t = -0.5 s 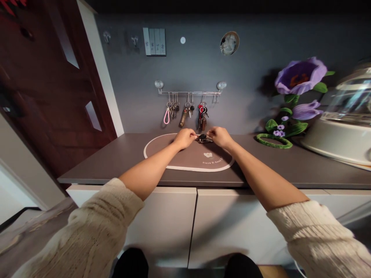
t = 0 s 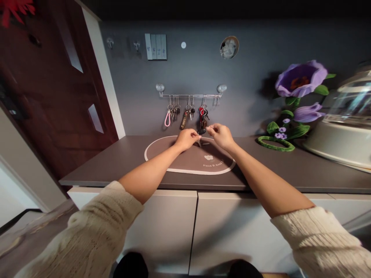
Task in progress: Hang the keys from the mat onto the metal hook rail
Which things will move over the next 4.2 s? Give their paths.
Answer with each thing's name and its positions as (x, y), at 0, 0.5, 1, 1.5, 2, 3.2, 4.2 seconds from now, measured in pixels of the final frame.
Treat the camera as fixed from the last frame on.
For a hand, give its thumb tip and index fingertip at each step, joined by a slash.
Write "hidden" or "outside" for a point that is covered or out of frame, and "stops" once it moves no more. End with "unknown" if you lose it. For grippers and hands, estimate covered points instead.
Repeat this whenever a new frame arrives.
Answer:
key ring with silver and black keys: (202, 134) (200, 135) (198, 134) (201, 135) (204, 132) (215, 112) (214, 118)
left hand: (201, 137)/(198, 138) (199, 131)/(199, 132) (197, 126)/(197, 125) (201, 127)/(201, 127) (202, 127)/(203, 126) (199, 134)/(200, 138) (196, 132)/(197, 135)
right hand: (207, 127)/(208, 131) (211, 124)/(212, 130) (204, 131)/(206, 134) (204, 127)/(204, 129) (207, 125)/(208, 127) (219, 105)/(218, 105) (216, 110)/(216, 113)

